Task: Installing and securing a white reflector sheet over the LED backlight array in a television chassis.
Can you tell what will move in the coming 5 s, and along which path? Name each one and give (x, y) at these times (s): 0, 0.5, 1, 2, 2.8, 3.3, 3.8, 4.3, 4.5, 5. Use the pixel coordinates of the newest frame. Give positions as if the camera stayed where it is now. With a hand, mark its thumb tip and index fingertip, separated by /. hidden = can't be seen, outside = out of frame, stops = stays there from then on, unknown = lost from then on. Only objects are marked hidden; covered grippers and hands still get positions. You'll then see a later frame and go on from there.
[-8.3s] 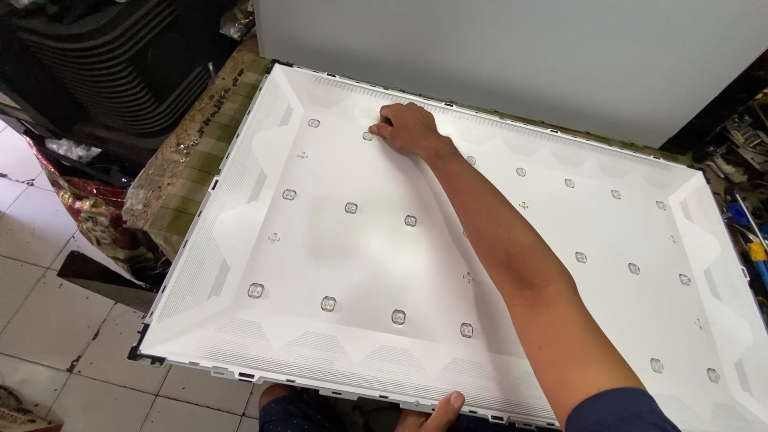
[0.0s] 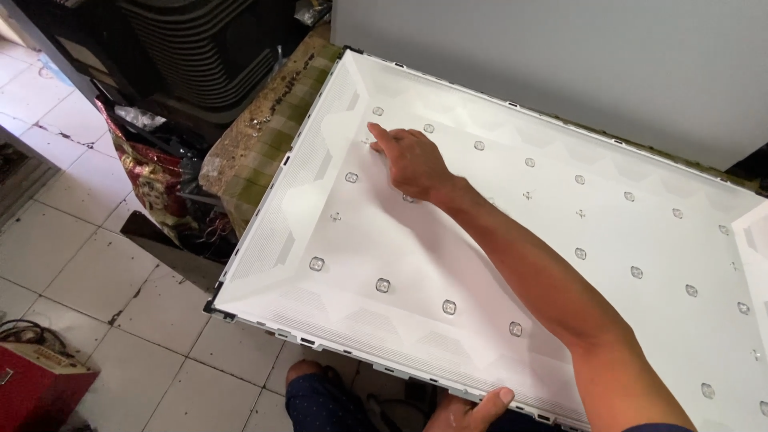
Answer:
white reflector sheet: (552, 246) (552, 249) (549, 250) (557, 253) (560, 259) (560, 266) (561, 267) (565, 271) (569, 271) (573, 265)
left hand: (506, 396)/(480, 356) (509, 395)/(494, 373) (507, 398)/(497, 377) (507, 394)/(511, 420) (511, 403)/(505, 381) (488, 398)/(462, 400) (449, 383)/(441, 403) (450, 383)/(432, 402) (449, 383)/(442, 399) (445, 380)/(429, 400)
right hand: (396, 158)/(372, 133) (388, 188)/(357, 170) (372, 179)/(340, 156) (446, 223)/(417, 199) (370, 264)/(318, 241) (342, 280)/(297, 272) (424, 292)/(383, 269) (424, 306)/(375, 303) (400, 295)/(362, 290) (496, 323)/(467, 303)

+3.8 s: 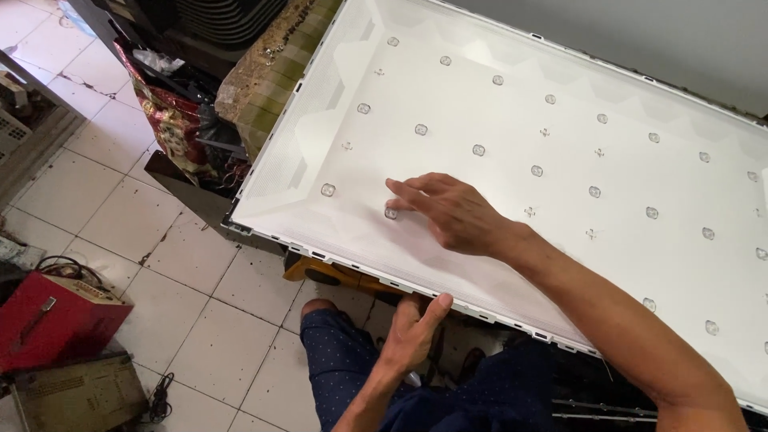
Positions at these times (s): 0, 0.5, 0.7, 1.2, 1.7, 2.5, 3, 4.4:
white reflector sheet: (566, 181) (569, 183) (574, 183) (579, 182) (583, 182) (577, 182) (580, 182) (589, 184)
left hand: (447, 293)/(439, 313) (448, 294)/(431, 312) (447, 293)/(441, 310) (444, 293)/(428, 311) (439, 295)/(417, 322) (437, 296)/(410, 321) (435, 295)/(415, 321) (439, 290)/(453, 321)
right hand: (427, 212)/(387, 184) (426, 222)/(377, 214) (403, 211)/(365, 201) (498, 243)/(469, 219) (488, 225)/(453, 207) (465, 234)/(463, 188) (459, 229)/(447, 193) (525, 253)/(511, 225)

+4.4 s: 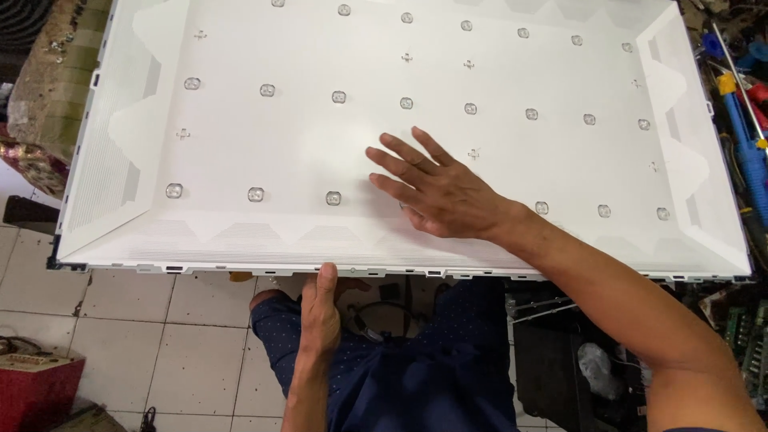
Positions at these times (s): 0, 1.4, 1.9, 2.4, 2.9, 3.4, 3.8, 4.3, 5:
white reflector sheet: (439, 107) (452, 106) (447, 106) (445, 103) (456, 103) stops
left hand: (328, 262)/(356, 286) (321, 264)/(349, 278) (322, 263)/(348, 254) (368, 277)/(371, 298) (401, 274)/(407, 279) (402, 275)/(407, 281) (400, 275)/(404, 285) (474, 315)/(464, 309) (537, 298)/(531, 262)
right hand: (406, 197)/(369, 175) (476, 195)/(452, 174) (475, 191)/(472, 128) (537, 194)/(547, 124) (550, 206)/(569, 148) (546, 205)/(545, 171) (552, 208)/(550, 162) (582, 218)/(554, 217) (577, 211)/(556, 215)

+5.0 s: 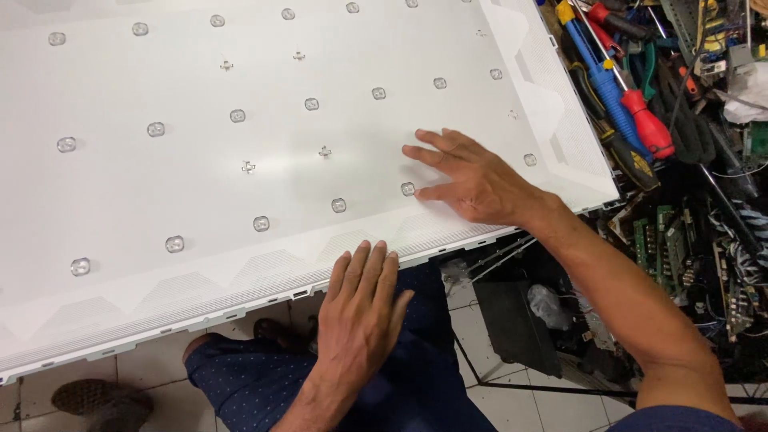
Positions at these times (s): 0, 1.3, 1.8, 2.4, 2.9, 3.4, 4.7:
left hand: (411, 289)/(394, 255) (449, 261)/(457, 216) (446, 259)/(456, 216) (449, 257)/(456, 216) (448, 262)/(458, 218) (405, 299)/(415, 251) (398, 292)/(407, 253)
right hand: (439, 186)/(417, 197) (475, 179)/(459, 142) (506, 157)/(500, 113) (534, 156)/(547, 86) (527, 165)/(523, 125) (506, 68)/(525, 24) (446, 78)/(452, 44)

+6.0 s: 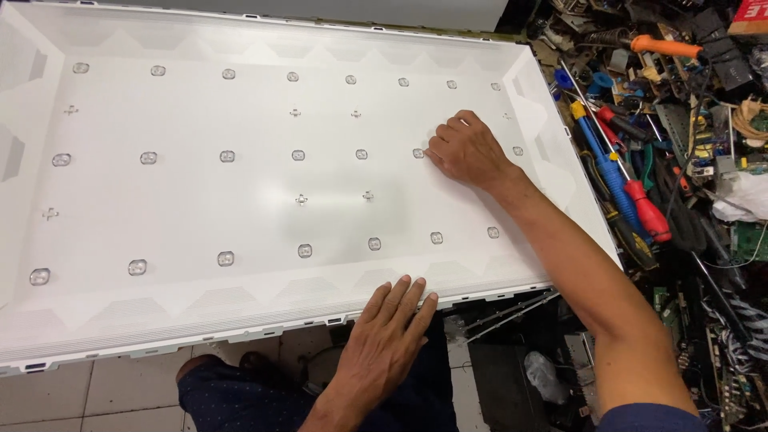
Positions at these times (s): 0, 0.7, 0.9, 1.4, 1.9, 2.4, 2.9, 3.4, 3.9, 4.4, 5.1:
left hand: (421, 333)/(435, 294) (423, 333)/(432, 297) (422, 329)/(433, 298) (413, 329)/(429, 299) (396, 352)/(401, 326) (294, 350)/(280, 320) (291, 354)/(280, 320) (289, 355)/(277, 322) (285, 358)/(277, 325) (283, 358)/(278, 324) (292, 353)/(282, 325)
right hand: (428, 143)/(447, 151) (375, 144)/(397, 150) (367, 142)/(388, 144) (366, 149)/(384, 163) (306, 143)/(329, 142) (302, 155)/(320, 161) (240, 143)/(264, 140) (229, 157)/(247, 158) (170, 145)/(198, 145) (92, 164)/(126, 161) (103, 77)/(98, 82)

